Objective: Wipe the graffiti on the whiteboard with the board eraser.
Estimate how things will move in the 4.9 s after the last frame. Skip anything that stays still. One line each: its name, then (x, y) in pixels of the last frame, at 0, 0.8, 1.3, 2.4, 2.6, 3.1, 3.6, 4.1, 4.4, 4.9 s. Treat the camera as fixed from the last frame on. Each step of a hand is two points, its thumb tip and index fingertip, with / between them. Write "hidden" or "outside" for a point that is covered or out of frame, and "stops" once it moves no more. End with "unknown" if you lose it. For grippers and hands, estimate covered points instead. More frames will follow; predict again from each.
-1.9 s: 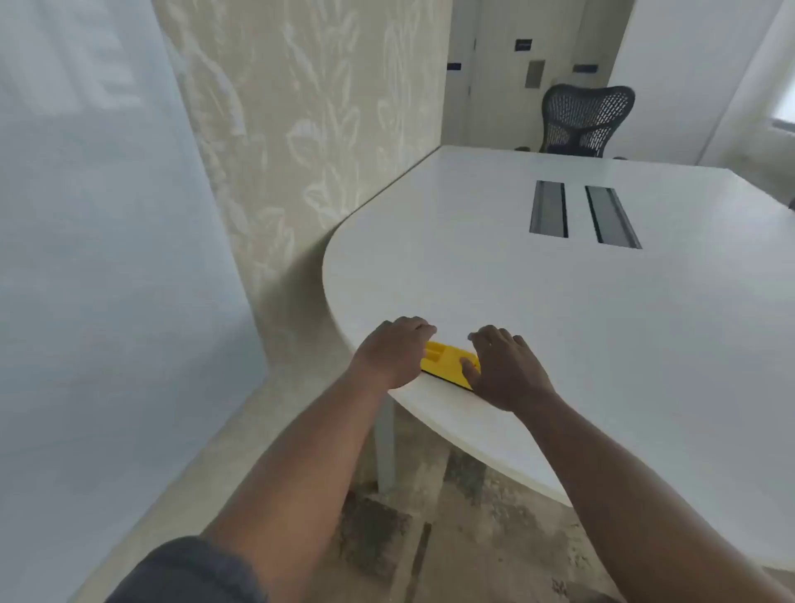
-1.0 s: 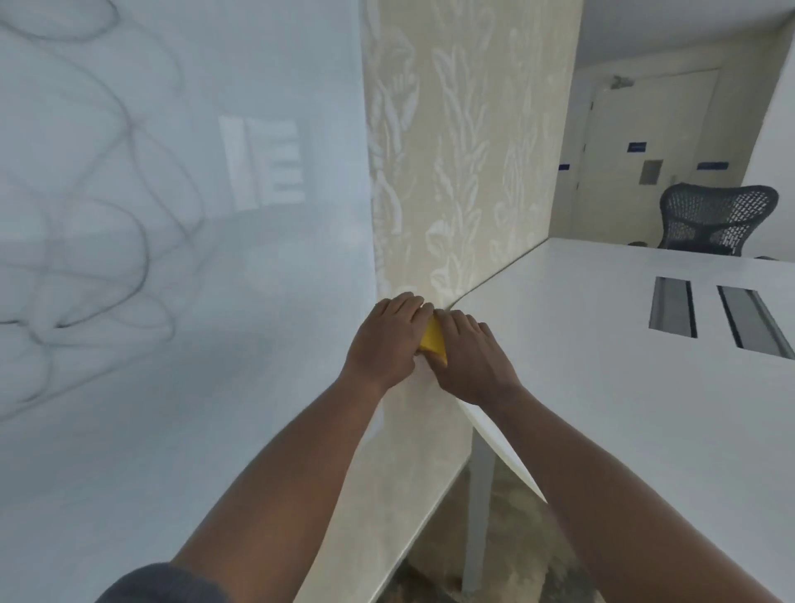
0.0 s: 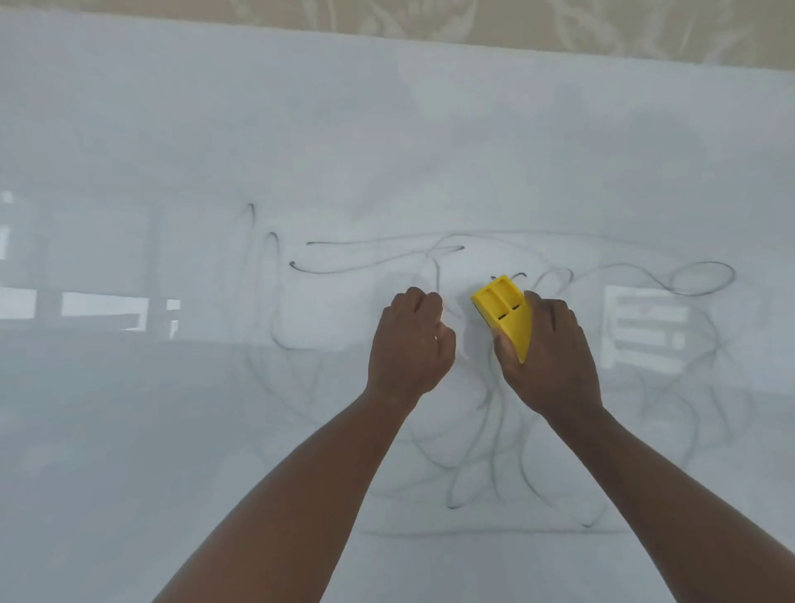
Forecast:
yellow board eraser: (513, 323) (297, 224) (230, 318) (291, 434) (285, 342) (373, 235) (551, 230) (725, 318) (648, 313) (409, 300)
left hand: (430, 332)/(428, 327) (166, 291)/(150, 250) (165, 297)/(149, 256) (227, 305)/(218, 277) (230, 289)/(227, 258) (291, 269)/(281, 227) (375, 272)/(360, 229) (372, 274)/(359, 229) (372, 274)/(359, 229) (322, 294)/(315, 251)
right hand: (501, 331)/(530, 301) (282, 231)/(312, 201) (226, 340)/(217, 294) (282, 451)/(287, 412) (276, 353)/(289, 312) (357, 245)/(388, 214) (532, 235)/(572, 217) (701, 311)/(733, 327) (625, 309)/(664, 315) (394, 302)/(428, 276)

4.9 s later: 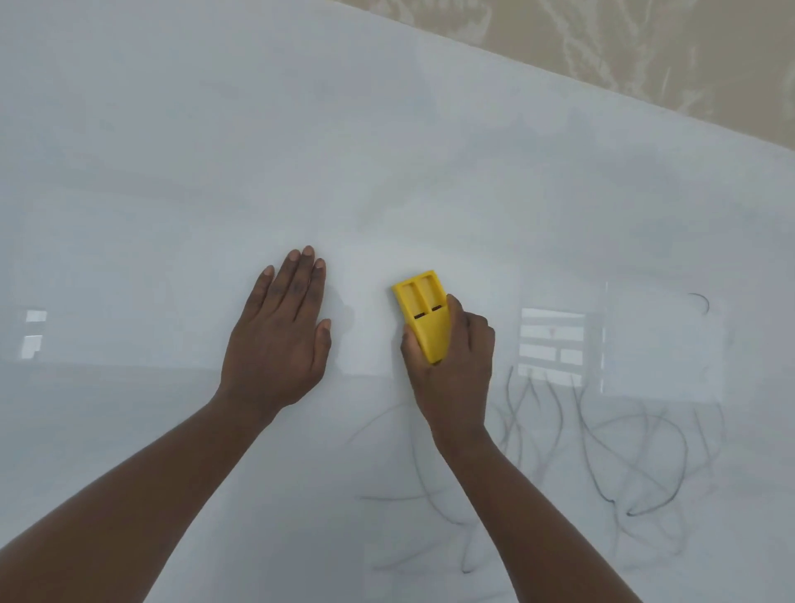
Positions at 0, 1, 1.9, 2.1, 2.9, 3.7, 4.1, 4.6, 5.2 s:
yellow board eraser: (430, 326) (468, 601) (430, 568) outside (609, 455) (401, 476) (551, 385) (696, 307) (744, 375)
left hand: (319, 316)/(311, 261) (353, 387)/(340, 324) (361, 370)/(344, 311) (362, 371)/(346, 312) (358, 361)/(343, 304) (354, 349)/(340, 296) (464, 346)/(455, 291) (522, 336)/(509, 286) (525, 341)/(512, 291)
right hand: (412, 329)/(452, 299) (447, 595)/(491, 566) (411, 568)/(452, 535) outside (591, 447)/(626, 455) (385, 479)/(416, 441) (539, 386)/(569, 365) (687, 304)/(715, 310) (753, 405)/(745, 362)

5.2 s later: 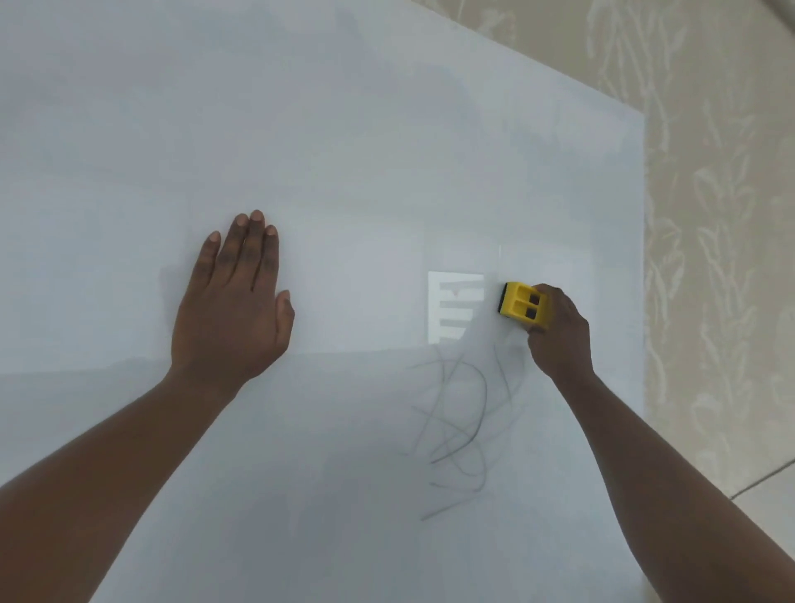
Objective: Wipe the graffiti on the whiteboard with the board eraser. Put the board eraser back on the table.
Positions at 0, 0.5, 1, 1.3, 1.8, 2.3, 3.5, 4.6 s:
yellow board eraser: (534, 308) (498, 477) (402, 462) (493, 435) (477, 346) (447, 411) (164, 399) (659, 484)
left hand: (278, 288)/(259, 228) (271, 321)/(254, 258) (263, 338)/(249, 274) (263, 338)/(248, 274) (264, 340)/(248, 274) (263, 341)/(248, 277) (114, 430)/(109, 358) (609, 494)/(571, 441)
right hand: (541, 336)/(535, 295) (479, 490)/(501, 463) (380, 469)/(418, 437) (478, 427)/(513, 421) (461, 336)/(498, 328) (436, 426)/(453, 384) (151, 425)/(185, 342) (731, 524)/(733, 473)

